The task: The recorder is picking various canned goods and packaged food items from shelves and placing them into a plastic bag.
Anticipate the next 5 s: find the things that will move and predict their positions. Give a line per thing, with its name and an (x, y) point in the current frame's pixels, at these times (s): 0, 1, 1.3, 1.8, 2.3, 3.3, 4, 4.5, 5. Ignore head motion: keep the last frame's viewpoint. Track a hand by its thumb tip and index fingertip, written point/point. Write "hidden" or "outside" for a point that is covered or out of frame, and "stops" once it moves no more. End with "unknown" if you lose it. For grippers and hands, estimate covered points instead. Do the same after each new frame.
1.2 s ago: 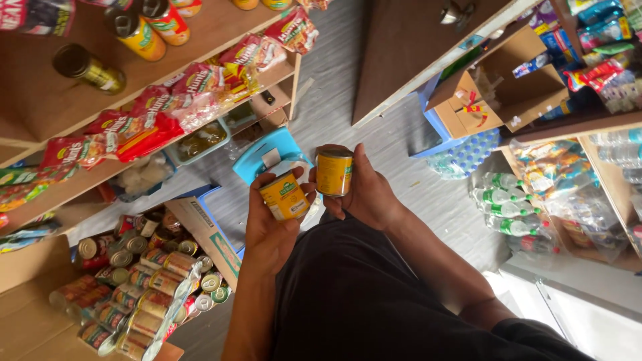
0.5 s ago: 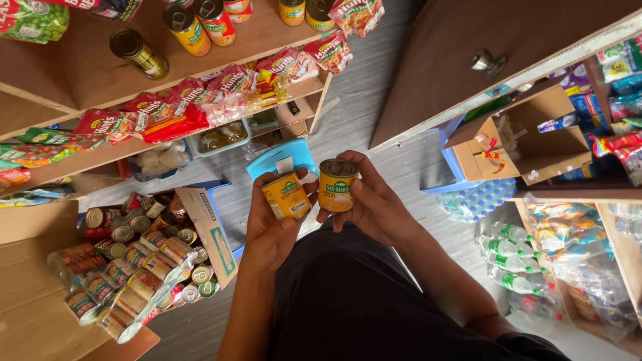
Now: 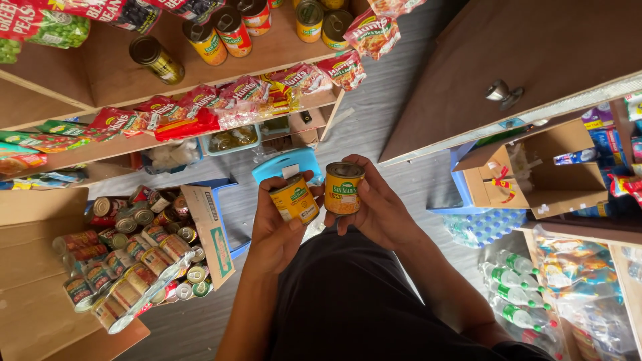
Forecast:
small yellow can with green logo: (295, 201) (300, 95) (314, 17) (311, 52) (304, 112) (291, 131) (308, 12) (313, 5) (312, 7)
small yellow can with green logo: (343, 188) (365, 168) (390, 169) (396, 161) (352, 155) (353, 160) (371, 160) (385, 161) (379, 159)
left hand: (300, 220)/(286, 180) (315, 102)/(295, 77) (323, 34)/outside (291, 51)/(309, 40) (293, 115)/(297, 89) (267, 118)/(297, 105) (323, 25)/outside (329, 25)/outside (326, 31)/(295, 0)
right hand: (364, 180)/(342, 161) (388, 150)/(359, 147) (415, 154)/(385, 147) (420, 145)/(389, 140) (374, 137)/(346, 138) (374, 142)/(346, 141) (395, 143)/(365, 139) (408, 146)/(379, 141) (401, 144)/(373, 140)

